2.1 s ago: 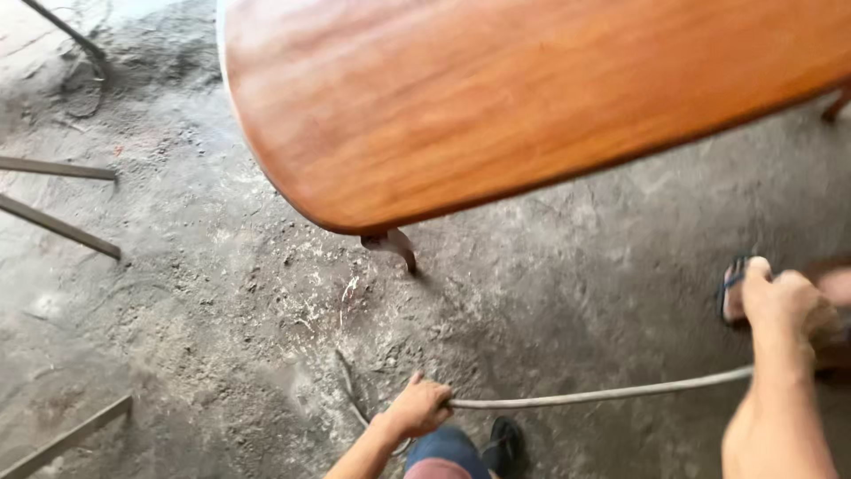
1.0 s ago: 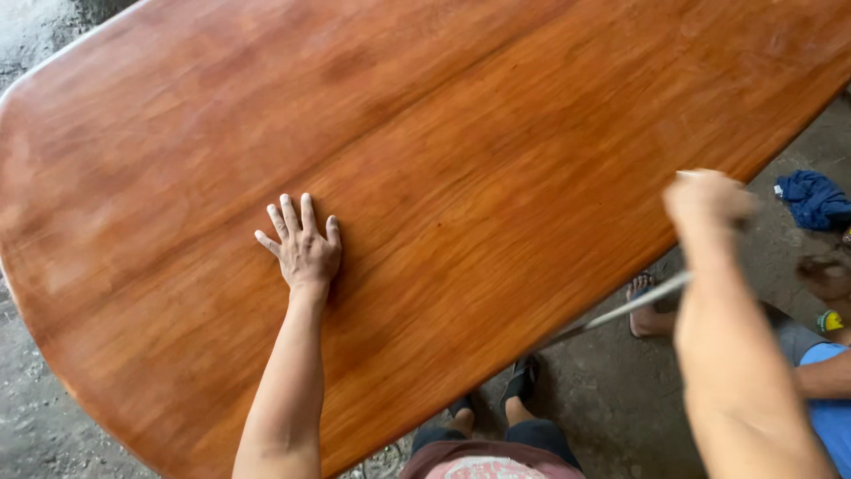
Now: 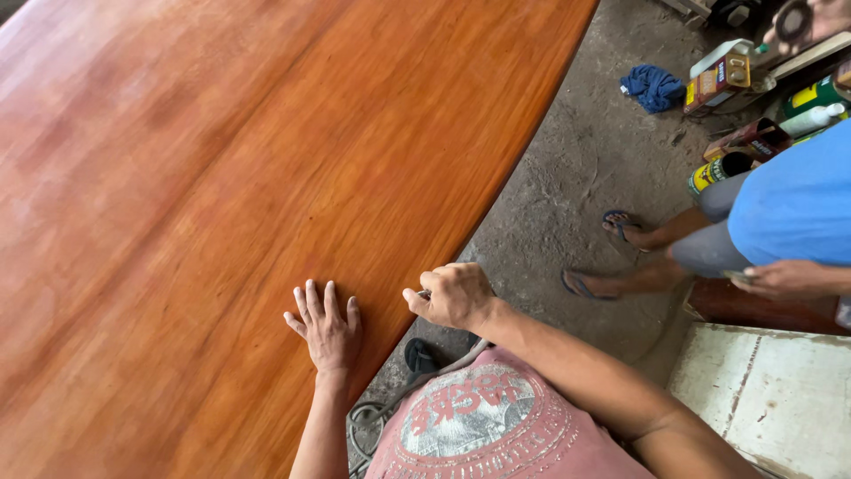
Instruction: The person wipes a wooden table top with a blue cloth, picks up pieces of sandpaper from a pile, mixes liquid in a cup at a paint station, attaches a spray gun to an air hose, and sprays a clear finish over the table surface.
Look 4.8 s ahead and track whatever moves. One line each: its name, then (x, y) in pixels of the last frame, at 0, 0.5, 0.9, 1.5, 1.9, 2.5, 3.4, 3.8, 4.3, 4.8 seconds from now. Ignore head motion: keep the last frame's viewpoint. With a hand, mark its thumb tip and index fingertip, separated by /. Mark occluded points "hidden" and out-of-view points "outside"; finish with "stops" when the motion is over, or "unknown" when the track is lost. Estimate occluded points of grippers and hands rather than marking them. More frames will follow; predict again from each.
grey air hose: (445, 369) (530, 289) (592, 197) (631, 17) (611, 31) (681, 127) (652, 118) (597, 75) (665, 155) (643, 99)
small metal air nozzle: (423, 293) (510, 206) (562, 135) outside hidden hidden hidden hidden hidden hidden
left hand: (353, 303)/(328, 285) (358, 290)/(332, 274) (458, 171)/(439, 151) (476, 136)/(454, 115) (499, 69)/(484, 49) outside outside outside outside outside
right hand: (408, 292)/(439, 296) (495, 201)/(516, 213) (573, 118)/(586, 126) outside outside/(594, 8) (707, 58)/(715, 74) (690, 60)/(692, 69) outside (734, 114)/(746, 122) (654, 64)/(663, 82)

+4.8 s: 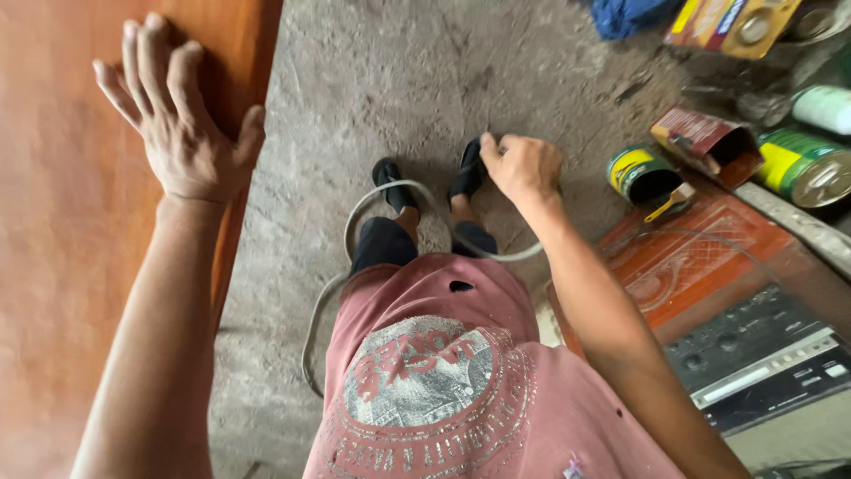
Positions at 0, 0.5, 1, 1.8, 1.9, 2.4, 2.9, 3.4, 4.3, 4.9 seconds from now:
grey air hose: (439, 217) (494, 124) outside outside outside hidden outside hidden (316, 291) (314, 348)
small metal air nozzle: hidden hidden outside outside outside hidden outside hidden (285, 125) (388, 272)
left hand: (264, 108)/(195, 48) (258, 118)/(199, 62) outside outside outside outside outside outside (284, 125)/(304, 124) (390, 270)/(387, 271)
right hand: (486, 135)/(506, 155) (708, 4)/(729, 52) outside outside outside unknown

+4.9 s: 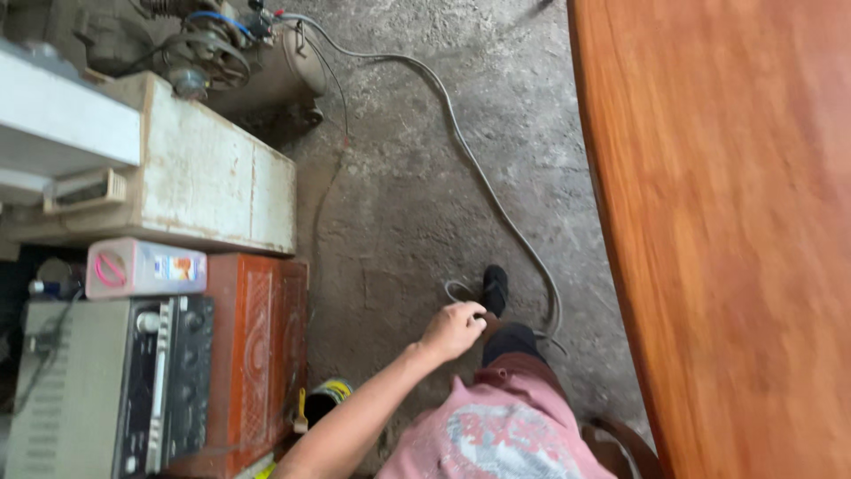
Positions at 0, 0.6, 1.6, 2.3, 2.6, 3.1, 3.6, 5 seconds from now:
grey air hose: (492, 197) (459, 91) outside outside outside outside outside outside
small metal air nozzle: (481, 315) (508, 112) outside outside outside outside hidden hidden
left hand: (482, 322)/(481, 313) (406, 208)/(406, 197) outside outside outside outside outside outside
right hand: (582, 407)/(590, 421) (502, 103)/(504, 118) (515, 1)/(522, 10) outside outside outside outside outside

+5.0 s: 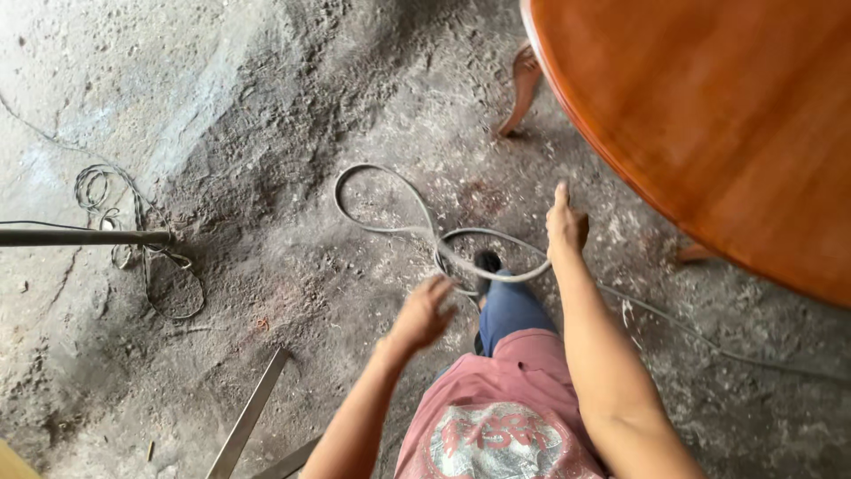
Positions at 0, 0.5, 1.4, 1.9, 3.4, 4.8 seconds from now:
grey air hose: (432, 233) (367, 158) (445, 156) (603, 262) outside outside
small metal air nozzle: hidden hidden (568, 169) hidden outside hidden
left hand: (450, 307)/(449, 278) (360, 215)/(356, 207) (425, 75)/(433, 55) (566, 200)/(603, 170) outside outside
right hand: (562, 175)/(546, 212) (505, 58)/(484, 64) (565, 161)/(544, 176) (583, 341)/(559, 352) outside outside

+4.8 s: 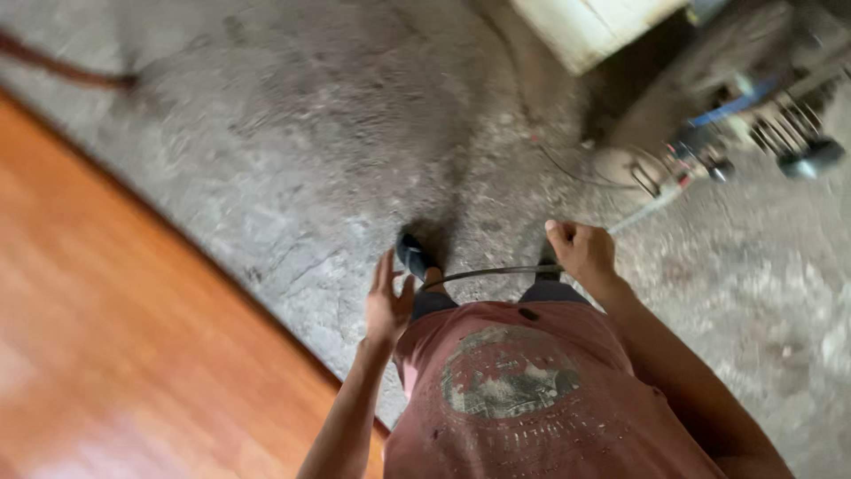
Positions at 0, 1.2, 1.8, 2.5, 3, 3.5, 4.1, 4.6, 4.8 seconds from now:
grey air hose: (499, 271) (632, 285) (606, 242) (576, 246) (524, 144) (503, 55) outside outside outside
small metal air nozzle: hidden hidden (591, 267) (520, 185) outside hidden hidden hidden hidden
left hand: (411, 282)/(392, 254) (702, 214)/(682, 205) (585, 258)/(582, 271) (519, 175)/(519, 187) outside outside (343, 56)/(345, 72) outside outside
right hand: (547, 228)/(560, 246) (666, 311)/(675, 311) (599, 274)/(595, 252) (528, 187)/(529, 174) (532, 63)/(545, 63) outside (354, 25)/(369, 29) outside outside

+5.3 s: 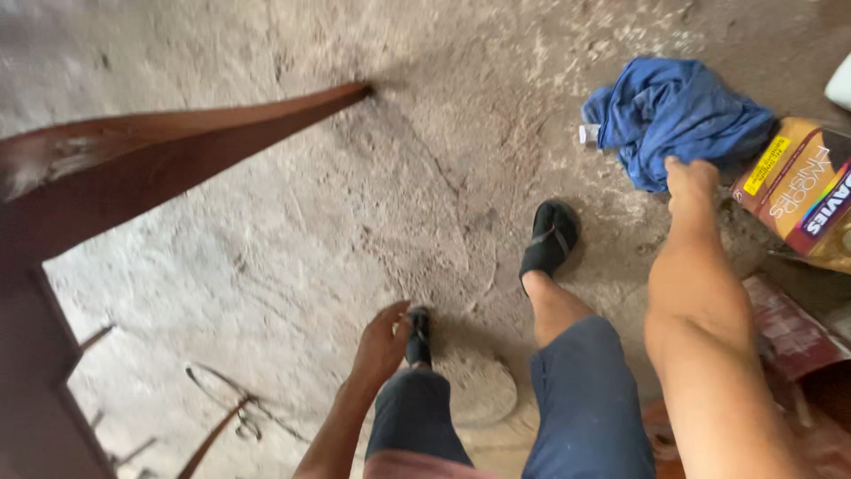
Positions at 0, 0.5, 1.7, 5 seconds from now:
blue cloth: (672, 120) outside outside hidden
left hand: (405, 318)/(404, 303) (348, 413)/(346, 378) outside outside
right hand: (648, 124)/(669, 146) (615, 80)/(625, 57) outside unknown

